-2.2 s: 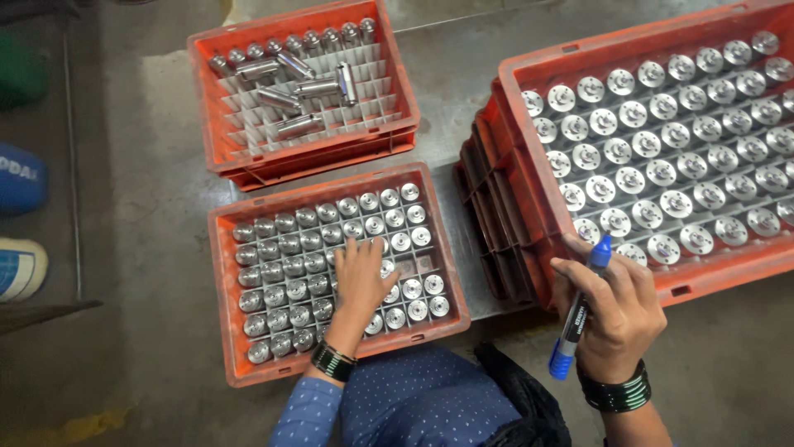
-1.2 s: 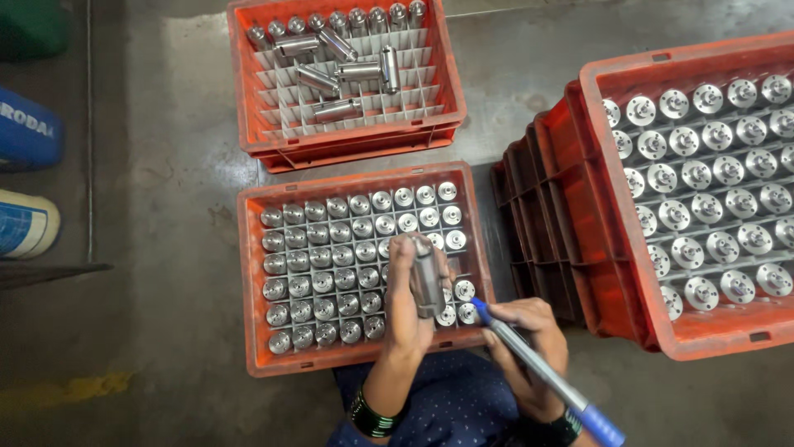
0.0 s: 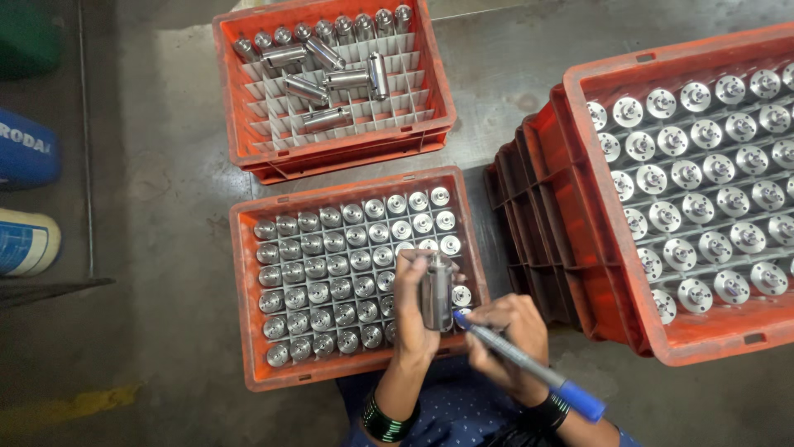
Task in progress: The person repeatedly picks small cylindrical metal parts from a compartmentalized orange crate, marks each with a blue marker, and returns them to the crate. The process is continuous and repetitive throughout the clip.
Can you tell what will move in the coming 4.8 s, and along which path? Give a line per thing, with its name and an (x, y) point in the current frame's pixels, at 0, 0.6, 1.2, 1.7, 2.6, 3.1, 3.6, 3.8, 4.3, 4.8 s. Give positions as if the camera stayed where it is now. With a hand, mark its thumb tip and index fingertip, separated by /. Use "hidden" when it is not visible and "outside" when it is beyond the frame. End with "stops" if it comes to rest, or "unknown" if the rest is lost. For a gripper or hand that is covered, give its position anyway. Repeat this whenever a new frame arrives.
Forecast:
blue marker pen: (528, 364) (535, 323) (526, 308) (536, 321) (509, 361) (501, 350) (513, 306) (514, 307) (504, 307) (515, 307)
cylindrical metal part: (437, 293) (456, 268) stops
cylindrical metal part: (386, 282) (382, 270) (378, 258) (407, 273) (412, 297) (414, 285) (442, 276) (433, 270) stops
cylindrical metal part: (363, 286) (363, 286) (363, 286) (363, 286) (363, 286) (363, 286) (363, 286) (363, 286) (355, 275) (344, 263)
left hand: (426, 260)/(435, 256) (423, 265)/(401, 247) (382, 254)/(366, 237) (382, 248)/(402, 236) (391, 264)/(410, 255) (407, 255)/(410, 248) (459, 280)/(457, 263) (426, 264)/(422, 254) (392, 278)/(373, 245) (315, 233)/(348, 216)
right hand: (470, 327)/(479, 315) (488, 301)/(492, 289) (476, 293)/(479, 278) (482, 305)/(487, 289) (447, 322)/(452, 311) (449, 319)/(455, 308) (463, 290)/(467, 280) (461, 289)/(466, 279) (450, 293)/(454, 281) (463, 295)/(466, 284)

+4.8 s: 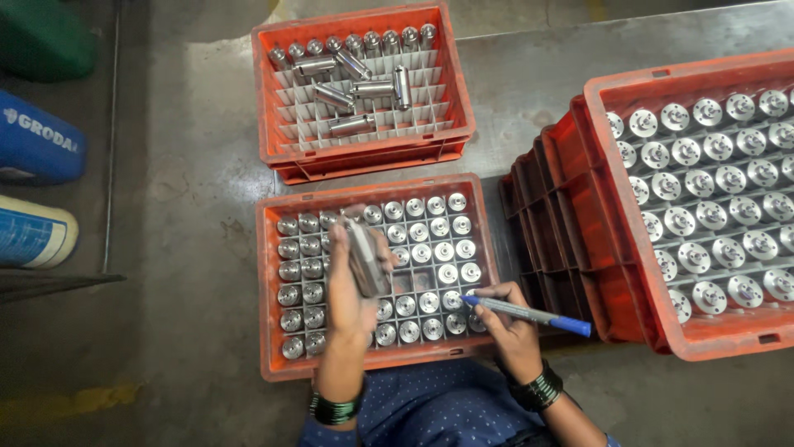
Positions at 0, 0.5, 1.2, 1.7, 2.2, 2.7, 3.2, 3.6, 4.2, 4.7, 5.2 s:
blue marker pen: (526, 314) (508, 358) (522, 365) (528, 328) (519, 321) (518, 319) (527, 326) (518, 373) (506, 403) (517, 348) (508, 328)
cylindrical metal part: (365, 258) (415, 302) (429, 308) (414, 276) (424, 277) stops
cylindrical metal part: (357, 288) (357, 288) (357, 288) (357, 288) (368, 292) (380, 297) (392, 302) (419, 326) (419, 324) (389, 278) (398, 277)
left hand: (338, 229)/(369, 215) (399, 272)/(420, 266) (401, 267)/(426, 266) (437, 273)/(420, 258) (427, 272)/(407, 247) (371, 282)/(355, 257) (366, 276)/(405, 264) (401, 290)/(433, 293) (399, 282)/(422, 284) (409, 279)/(389, 266) (420, 275)/(408, 259)
right hand: (475, 300)/(478, 290) (452, 323)/(457, 308) (463, 327)/(468, 317) (473, 303)/(480, 290) (465, 301)/(469, 288) (464, 303)/(469, 290) (472, 313)/(476, 300) (454, 340)/(463, 327) (451, 359)/(456, 351) (460, 327)/(468, 317) (456, 309)/(463, 298)

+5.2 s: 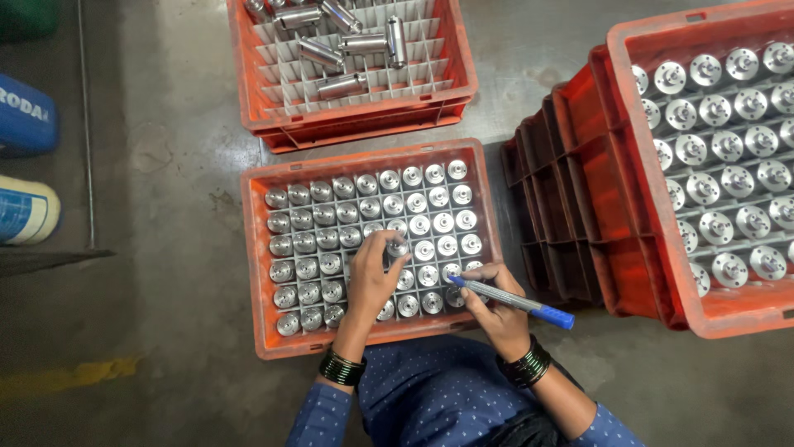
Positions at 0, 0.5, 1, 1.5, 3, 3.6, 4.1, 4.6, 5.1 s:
blue marker pen: (510, 300) (495, 295) (495, 292) (505, 287) (511, 332) (512, 292) (494, 284) (496, 282) (496, 278)
cylindrical metal part: (329, 263) (329, 263) (298, 232) (402, 262) (421, 274) (375, 248) (375, 253) stops
cylindrical metal part: (306, 267) (306, 267) (306, 267) (306, 267) (306, 267) (306, 267) (306, 267) (328, 268) (348, 270)
left hand: (419, 247)/(407, 231) (354, 257)/(330, 233) (286, 248)/(253, 223) (385, 229)/(406, 228) (392, 236)/(416, 236) (392, 243)/(371, 228) (387, 256)/(375, 237) (325, 253)/(295, 229) (319, 237)/(300, 220)
right hand: (457, 282)/(465, 270) (445, 277)/(451, 264) (445, 275)/(449, 263) (453, 274)/(459, 262) (454, 299)/(456, 292) (458, 274)/(464, 261) (441, 266)/(447, 255) (444, 264)/(452, 253) (445, 261)/(453, 249)

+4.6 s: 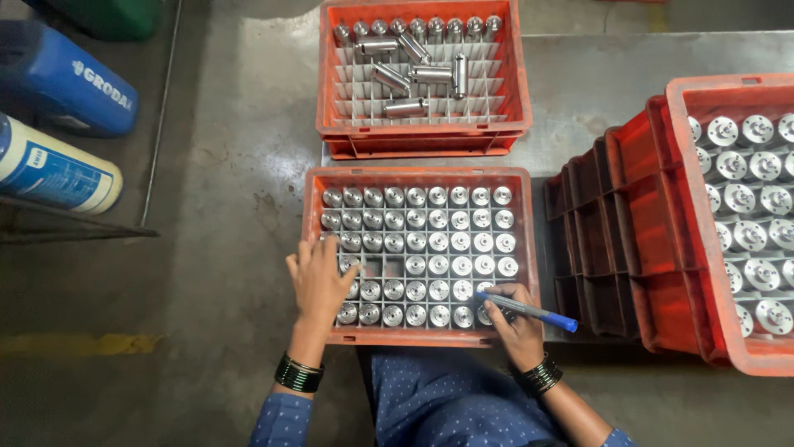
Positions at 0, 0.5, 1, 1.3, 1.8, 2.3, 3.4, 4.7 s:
blue marker pen: (526, 310) (526, 307) (529, 311) (532, 353) (526, 357) (511, 359) (521, 311) (517, 313)
cylindrical metal part: (367, 272) (384, 276) (402, 280) (429, 295) (437, 301) (435, 299) (393, 266) (392, 266)
cylindrical metal part: (326, 265) (326, 265) (326, 265) (326, 265) (326, 265) (326, 265) (326, 265) (296, 242)
left hand: (360, 260)/(338, 233) (359, 243)/(344, 225) (383, 255)/(405, 259) (412, 267)/(426, 261) (418, 268)/(439, 265) (412, 266)/(429, 269) (409, 272)/(400, 257) (307, 270)/(260, 241)
right hand: (476, 285)/(484, 276) (477, 283)/(486, 272) (480, 287)/(486, 277) (472, 328)/(480, 314) (473, 324)/(480, 313) (463, 325)/(466, 312) (475, 294)/(480, 284) (473, 297)/(477, 287)

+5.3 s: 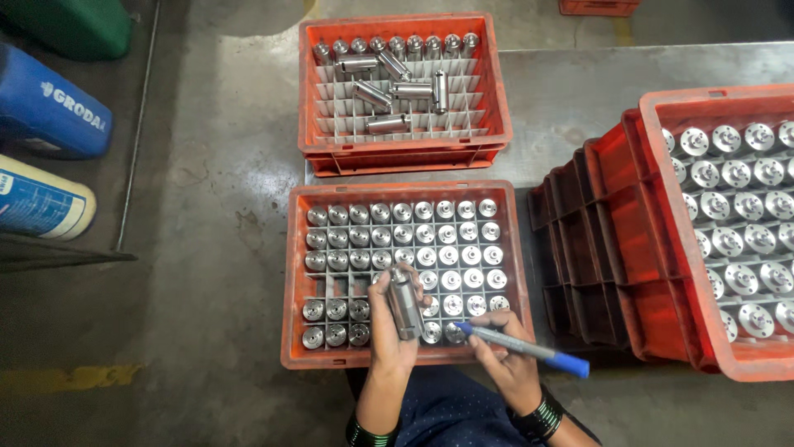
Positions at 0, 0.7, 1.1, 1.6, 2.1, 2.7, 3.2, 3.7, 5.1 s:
blue marker pen: (521, 348) (512, 355) (509, 353) (543, 332) (526, 323) (523, 325) (524, 321) stops
cylindrical metal part: (403, 304) (427, 320) (428, 317) (419, 316) (421, 310) (369, 279) (355, 286) stops
cylindrical metal part: (336, 309) (336, 309) (336, 309) (336, 309) (336, 309) hidden hidden hidden (416, 310)
left hand: (383, 275)/(407, 271) (406, 286)/(423, 282) (399, 285)/(418, 284) (397, 283)/(428, 280) (407, 284)/(419, 276) (379, 288)/(359, 265) (364, 302)/(358, 276) (351, 313)/(341, 284) (393, 277)/(410, 281)
right hand: (469, 332)/(475, 318) (459, 332)/(465, 321) (459, 330)/(463, 318) (488, 310)/(495, 297) (477, 294)/(485, 285) stops

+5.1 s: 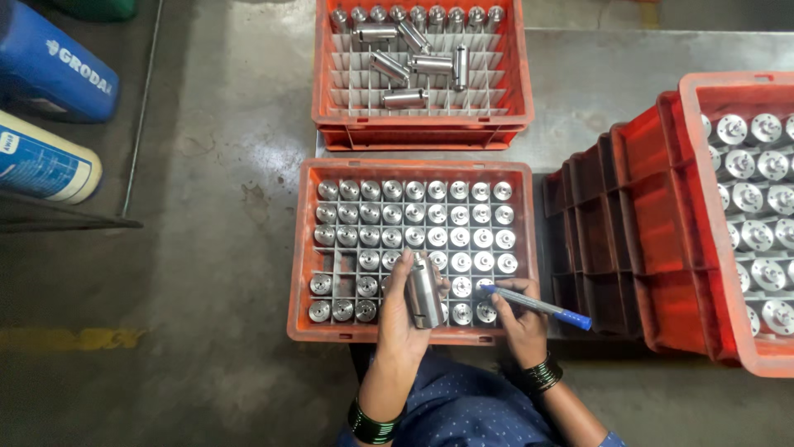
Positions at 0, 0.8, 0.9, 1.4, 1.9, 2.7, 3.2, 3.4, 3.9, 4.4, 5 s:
blue marker pen: (535, 305) (527, 360) (519, 354) (518, 375) (551, 308) (536, 303) (535, 302) (533, 304) (532, 304) (531, 301) (533, 309)
cylindrical metal part: (423, 292) (433, 306) (434, 306) (436, 307) (435, 289) (412, 301) (388, 156) (383, 113) (394, 99) stops
cylindrical metal part: (321, 284) (321, 284) (321, 284) (321, 284) (321, 284) (321, 284) (321, 284) (321, 284) (321, 284) (352, 295) (388, 308)
left hand: (402, 258)/(418, 262) (413, 270)/(427, 273) (415, 269)/(430, 272) (410, 266)/(430, 272) (409, 261)/(441, 260) (395, 278)/(407, 268) (357, 115)/(387, 118) (338, 75)/(365, 76) (338, 223)/(320, 202) (333, 273)/(334, 260) (358, 277)/(388, 273)
right hand: (487, 279)/(496, 267) (466, 326)/(474, 313) (465, 323)/(472, 310) (465, 338)/(472, 326) (498, 285)/(506, 275) (490, 277)/(498, 268) (485, 271)/(496, 261) (484, 273)/(495, 264) (483, 277)/(493, 266) (480, 278)/(490, 268) (483, 290)/(491, 281)

